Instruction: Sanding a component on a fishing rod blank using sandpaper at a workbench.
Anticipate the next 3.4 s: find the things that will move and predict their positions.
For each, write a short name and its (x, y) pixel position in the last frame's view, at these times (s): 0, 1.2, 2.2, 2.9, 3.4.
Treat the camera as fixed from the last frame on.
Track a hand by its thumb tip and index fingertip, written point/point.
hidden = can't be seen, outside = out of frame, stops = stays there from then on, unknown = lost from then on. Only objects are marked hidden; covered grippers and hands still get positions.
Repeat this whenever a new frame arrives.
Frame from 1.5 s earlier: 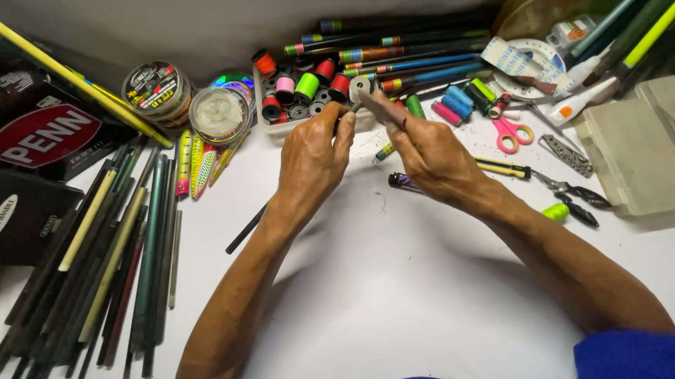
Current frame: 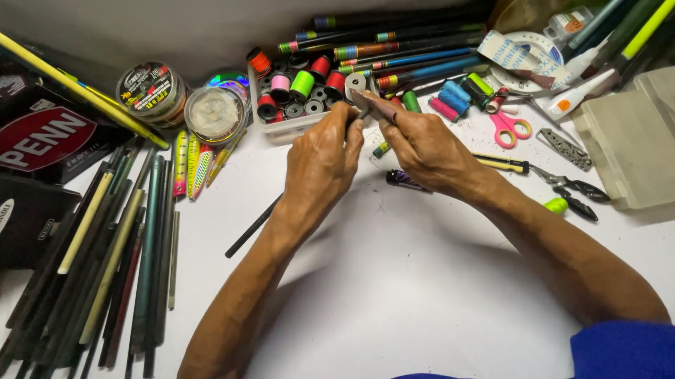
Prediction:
folded brown sandpaper: (378, 106) (381, 108) (390, 105) (385, 117) (395, 104)
right hand: (387, 125)/(360, 96) (384, 129)/(363, 93) (405, 124)/(385, 95) (392, 134)/(373, 109) (409, 111)/(397, 94)

